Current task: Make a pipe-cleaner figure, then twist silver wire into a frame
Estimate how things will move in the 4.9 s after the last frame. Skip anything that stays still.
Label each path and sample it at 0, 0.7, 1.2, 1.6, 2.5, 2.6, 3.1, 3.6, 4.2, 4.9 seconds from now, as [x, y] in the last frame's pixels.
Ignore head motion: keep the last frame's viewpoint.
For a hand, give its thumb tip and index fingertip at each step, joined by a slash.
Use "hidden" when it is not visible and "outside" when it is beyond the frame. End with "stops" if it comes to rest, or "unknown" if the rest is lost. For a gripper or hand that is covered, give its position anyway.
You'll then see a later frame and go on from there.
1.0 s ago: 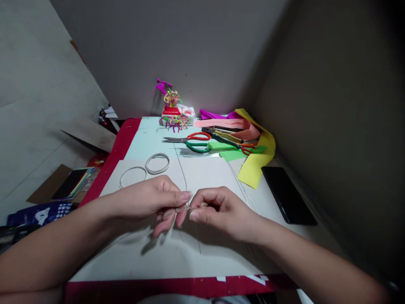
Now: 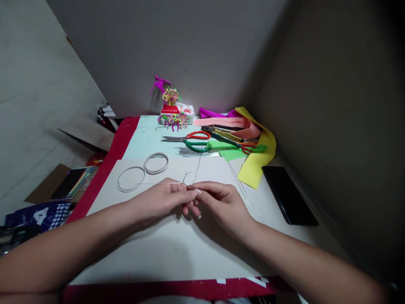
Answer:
silver wire ring frame with spokes: [190, 181] [194, 179] [197, 187] [197, 186] [199, 189] [201, 186] [194, 183] [192, 182] [188, 178] [199, 193]
left hand: [201, 195]/[200, 213] [195, 190]/[197, 195] [197, 195]/[197, 202] [196, 201]/[199, 206] [199, 197]/[200, 213] [198, 194]/[202, 207] [197, 189]/[204, 200] [195, 186]/[201, 196] [191, 184]/[196, 192] [204, 199]/[200, 218]
right hand: [195, 190]/[188, 190] [197, 192]/[191, 183] [203, 187]/[206, 193] [201, 185]/[207, 190] [206, 185]/[200, 190] [205, 185]/[200, 184] [204, 184]/[209, 192] [208, 180]/[203, 187] [231, 156]/[232, 153] [204, 189]/[204, 196]

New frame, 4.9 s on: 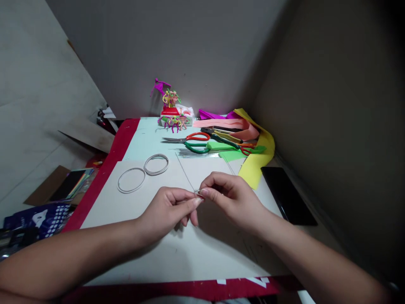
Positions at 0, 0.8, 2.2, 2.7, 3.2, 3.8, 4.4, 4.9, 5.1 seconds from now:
silver wire ring frame with spokes: [198, 194] [197, 198] [200, 191] [198, 190] [199, 186] [192, 188] [194, 188] [197, 198] [196, 199]
left hand: [203, 200]/[199, 218] [200, 203]/[201, 224] [197, 194]/[200, 215] [193, 198]/[198, 215] [198, 201]/[205, 205] [196, 195]/[198, 206] [197, 197]/[199, 207] [200, 205]/[203, 218] [201, 207]/[197, 228]
right hand: [203, 190]/[203, 197] [202, 196]/[200, 202] [198, 196]/[200, 196] [194, 193]/[198, 196] [203, 188]/[204, 193] [199, 194]/[199, 194] [205, 191]/[205, 196] [204, 189]/[199, 186] [198, 197]/[195, 200]

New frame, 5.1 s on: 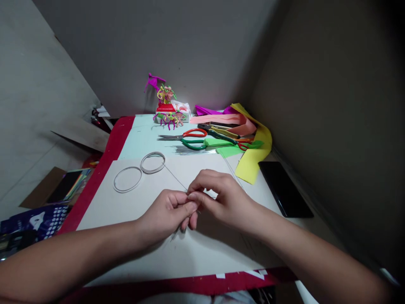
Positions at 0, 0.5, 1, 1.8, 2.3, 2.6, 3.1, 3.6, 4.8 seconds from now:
silver wire ring frame with spokes: [192, 196] [195, 194] [191, 192] [194, 190] [198, 197] [191, 185] [196, 198] [196, 209] [150, 152]
left hand: [198, 204]/[194, 225] [199, 199]/[196, 219] [192, 195]/[193, 215] [197, 195]/[200, 210] [199, 204]/[203, 217] [194, 191]/[200, 198] [202, 205]/[203, 225] [203, 217]/[200, 241] [155, 155]/[165, 159]
right hand: [195, 194]/[191, 197] [203, 195]/[195, 196] [196, 189]/[189, 189] [199, 188]/[198, 190] [195, 189]/[200, 196] [203, 187]/[202, 189] [195, 190]/[196, 199] [188, 201]/[197, 211] [227, 166]/[233, 168]

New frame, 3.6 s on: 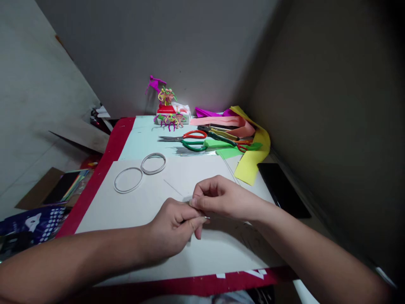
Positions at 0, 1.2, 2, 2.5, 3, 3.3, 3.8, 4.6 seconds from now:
silver wire ring frame with spokes: [197, 209] [153, 153] [124, 157] [165, 161] [189, 183] [186, 182] [186, 185] [187, 187]
straight silver wire piece: hidden hidden [232, 165] [220, 174] [205, 190] [196, 187] stops
left hand: [204, 217]/[201, 240] [158, 156]/[168, 160] [137, 157]/[145, 156] [166, 172]/[181, 150] [193, 189]/[193, 197] [186, 187]/[182, 195] [189, 187]/[182, 207] [190, 192]/[182, 207]
right hand: [190, 201]/[199, 210] [227, 168]/[233, 169] [227, 160]/[228, 159] [226, 160]/[225, 157] [200, 180]/[204, 180] [200, 179]/[205, 179] [201, 188]/[211, 187] [195, 192]/[198, 189]

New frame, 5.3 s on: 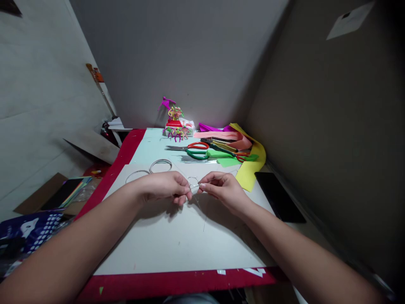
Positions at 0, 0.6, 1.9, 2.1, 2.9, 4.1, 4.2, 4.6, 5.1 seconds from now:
straight silver wire piece: [200, 184] [198, 184] [200, 183] [200, 183] [199, 187] [211, 198] [209, 197] [203, 201] [198, 191]
left hand: [192, 195]/[191, 201] [199, 185]/[196, 198] [199, 184]/[200, 192] [197, 185]/[201, 193] [197, 190]/[198, 196] [197, 190]/[193, 203] [198, 190]/[193, 205] [198, 190]/[192, 202] [197, 184]/[192, 194]
right hand: [199, 185]/[201, 185] [197, 184]/[199, 186] [204, 182]/[204, 185] [202, 182]/[204, 185] [200, 188]/[201, 191] [204, 194]/[200, 203] [205, 195]/[202, 203] [199, 197]/[202, 200] [205, 187]/[201, 195]

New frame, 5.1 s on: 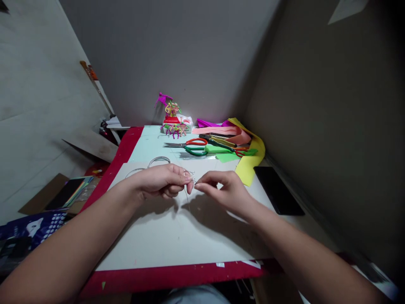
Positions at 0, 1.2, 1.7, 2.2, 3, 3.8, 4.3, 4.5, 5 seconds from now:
silver wire ring frame with spokes: [189, 179] [194, 185] [198, 191] [195, 188] [196, 188] [195, 186] [194, 184] [194, 189] [193, 186]
straight silver wire piece: [195, 187] [201, 193] [211, 206] [200, 192] [209, 201] [198, 191] [200, 197] [209, 203] [196, 191]
left hand: [194, 179]/[189, 190] [200, 189]/[189, 202] [203, 197]/[192, 212] [203, 189]/[194, 207] [202, 191]/[187, 207] [203, 187]/[188, 201] [202, 188]/[187, 205] [201, 196]/[186, 211] [198, 187]/[190, 203]
right hand: [202, 183]/[199, 190] [209, 191]/[201, 196] [208, 201]/[203, 206] [202, 194]/[202, 198] [214, 192]/[201, 201] [199, 194]/[204, 198] [210, 185]/[200, 198] [203, 198]/[196, 212] [198, 191]/[202, 196]

